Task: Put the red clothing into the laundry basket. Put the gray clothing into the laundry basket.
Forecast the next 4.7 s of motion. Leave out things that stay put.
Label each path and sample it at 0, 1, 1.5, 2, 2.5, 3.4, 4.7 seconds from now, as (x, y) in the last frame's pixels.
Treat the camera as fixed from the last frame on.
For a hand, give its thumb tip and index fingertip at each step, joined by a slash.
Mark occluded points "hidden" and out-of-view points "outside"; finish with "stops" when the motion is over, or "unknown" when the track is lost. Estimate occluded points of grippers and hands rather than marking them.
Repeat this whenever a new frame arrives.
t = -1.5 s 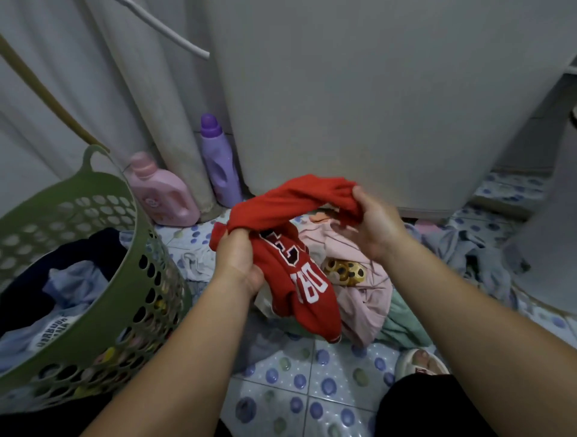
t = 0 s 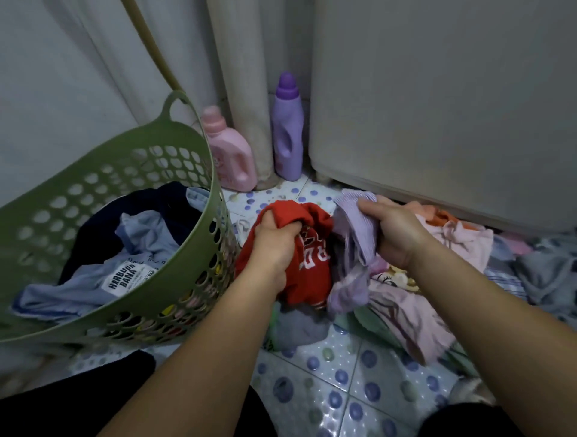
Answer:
red garment with white lettering: (304, 252) (85, 214) (77, 256) stops
lavender striped garment: (354, 248) (144, 189) (148, 226) stops
light gray and white clothing: (548, 275) (548, 275) (548, 275) (548, 275) (548, 275) (543, 217) (320, 198)
left hand: (309, 214)/(297, 203) (21, 150)/(30, 129) (220, 181)/(206, 167) (436, 251)/(423, 218) (527, 300)/(519, 274) (528, 284)/(509, 228) (275, 161)/(287, 151)
right hand: (353, 203)/(345, 197) (78, 163)/(90, 141) (302, 202)/(301, 205) (510, 279)/(512, 279) (545, 324)/outside (531, 229)/(542, 219) (406, 230)/(406, 224)

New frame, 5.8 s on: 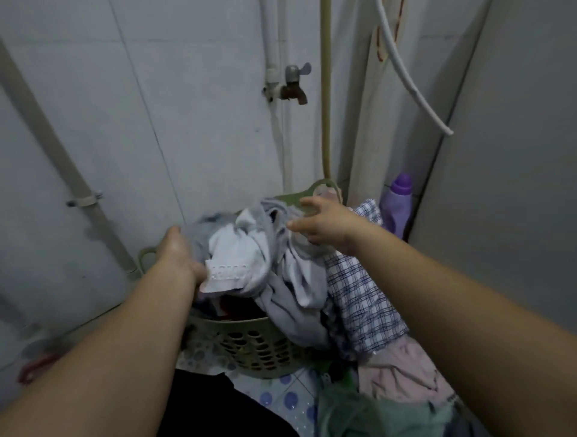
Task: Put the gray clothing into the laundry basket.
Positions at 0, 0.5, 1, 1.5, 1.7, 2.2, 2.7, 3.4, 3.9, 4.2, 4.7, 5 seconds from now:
light gray and white clothing: (261, 261) (265, 257) (259, 251) (260, 254) (258, 254) (259, 255) (255, 249) (264, 267) (256, 267) (260, 267) (249, 260) (256, 258)
blue and white plaid garment: (362, 293) (362, 293) (340, 272) (335, 284) (340, 279) (336, 277) (325, 227) (307, 212) (297, 218) (298, 214) (300, 227) (300, 227)
navy garment with white stripes: hidden hidden hidden (373, 311) (373, 311) (346, 306) (320, 301) (346, 219) (342, 225) (342, 225) (335, 235) (330, 232)
left hand: (183, 220)/(205, 228) (310, 292)/(304, 234) (298, 301)/(299, 267) (281, 291)/(283, 282) (279, 294)/(287, 283) (276, 299)/(293, 254) (245, 221)/(231, 208) (255, 250)/(252, 219) (268, 288)/(254, 238) (270, 283)/(263, 239) (300, 319)/(312, 286) (301, 265)/(298, 262)
right hand: (286, 228)/(296, 205) (329, 293)/(338, 223) (327, 293)/(340, 233) (322, 311)/(339, 258) (291, 353)/(331, 273) (334, 290)/(343, 256) (343, 192)/(335, 170) (298, 255)/(286, 221) (296, 269)/(275, 237) (299, 242)/(285, 236) (330, 265)/(343, 216) (333, 238)/(334, 220)

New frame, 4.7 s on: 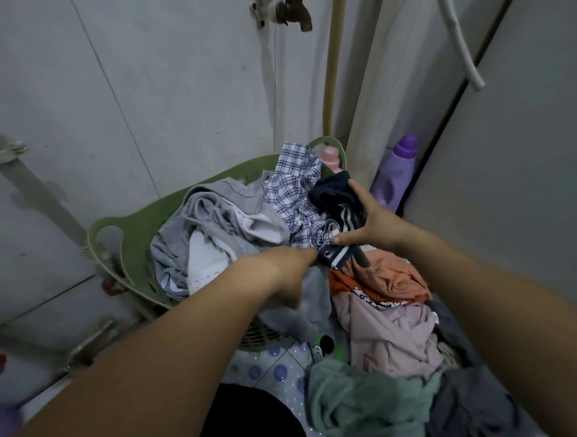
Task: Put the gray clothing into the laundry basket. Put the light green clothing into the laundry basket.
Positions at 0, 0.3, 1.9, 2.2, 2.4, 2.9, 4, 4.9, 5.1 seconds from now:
light gray and white clothing: (236, 236) (245, 234) hidden (241, 236) (219, 227) stops
navy garment with white stripes: (338, 205) (334, 203) hidden (317, 226) stops
light green garment: (370, 398) (370, 398) (370, 398) (370, 398) (370, 398) (370, 398) (441, 342) (437, 326) (427, 359)
left hand: (297, 305)/(311, 265) (300, 243)/(296, 238) unknown
right hand: (332, 242)/(347, 183) (337, 211)/(340, 189) unknown

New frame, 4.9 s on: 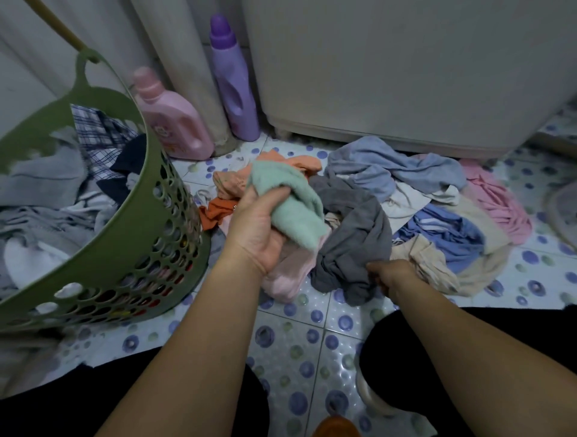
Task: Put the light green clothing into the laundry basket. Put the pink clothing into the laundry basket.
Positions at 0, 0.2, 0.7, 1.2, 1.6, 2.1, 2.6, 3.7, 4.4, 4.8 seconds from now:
light green garment: (290, 203) (300, 234) (301, 240) (290, 232) (278, 238) (258, 249) (181, 188) (110, 225) (109, 215) (109, 215)
dark gray garment: (352, 239) (352, 239) (353, 239) (333, 180) (306, 253) (274, 190) (193, 80) (28, 215) (22, 235) (22, 235)
plain pale pink garment: (290, 270) (290, 270) (290, 270) (290, 270) (290, 270) (290, 270) (290, 270) (290, 270) (290, 270) (263, 245)
left hand: (291, 189)/(287, 167) (299, 222)/(296, 206) (302, 232)/(299, 212) (289, 209)/(289, 207) (284, 236)/(289, 232) (225, 142)/(210, 145) outside (76, 248)/(78, 226) (179, 192)/(180, 171) (249, 250)/(249, 229)
right hand: (363, 265)/(372, 275) (370, 256)/(374, 256) (368, 236)/(369, 237) (368, 128)/(375, 129) (300, 231)/(309, 233) (305, 217)/(299, 166) (218, 169)/(201, 161) (84, 210)/(101, 188) (245, 225)/(245, 216) (283, 237)/(285, 217)

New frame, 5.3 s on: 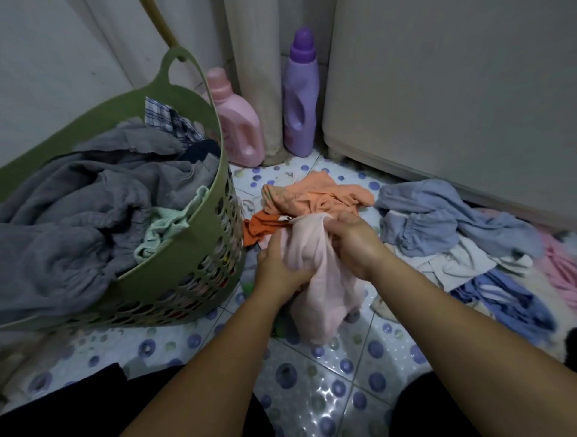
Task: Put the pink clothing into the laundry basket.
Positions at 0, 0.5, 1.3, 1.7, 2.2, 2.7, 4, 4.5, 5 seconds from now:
plain pale pink garment: (320, 275) (330, 210) (291, 273) (291, 272) (308, 247) (283, 188) (132, 165) stops
dark orange printed garment: (264, 225) (287, 219) (323, 208) (303, 210) (341, 211) (344, 226) (115, 220) stops
pink shirt with giraffe print: hidden hidden (322, 253) (322, 253) (322, 253) (322, 253) (322, 253) (305, 245) (310, 224)
left hand: (319, 268)/(282, 227) (301, 213)/(301, 212) (269, 238)/(268, 240) (262, 233)/(261, 238) (284, 208)/(283, 191) (240, 43)/(246, 20) (184, 131)/(188, 98) (279, 251)/(271, 232) (305, 204)/(304, 200)
right hand: (323, 221)/(324, 226) (367, 115)/(358, 111) (341, 210)/(341, 190) (322, 214)/(319, 206) (335, 153)/(340, 159) (287, 115)/(266, 19) (252, 133)/(258, 114) (331, 240)/(328, 224) (312, 241)/(310, 202)

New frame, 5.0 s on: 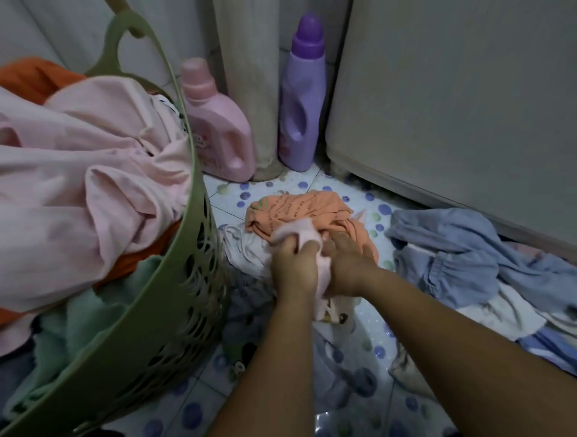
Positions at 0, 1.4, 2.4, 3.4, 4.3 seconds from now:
pink shirt with giraffe print: (314, 266) (323, 218) hidden hidden (27, 303)
peach garment: (307, 213) hidden (46, 86) outside outside
left hand: (311, 244)/(308, 236) (307, 221)/(258, 227) unknown
right hand: (317, 288)/(314, 234) (361, 202)/(348, 197) unknown

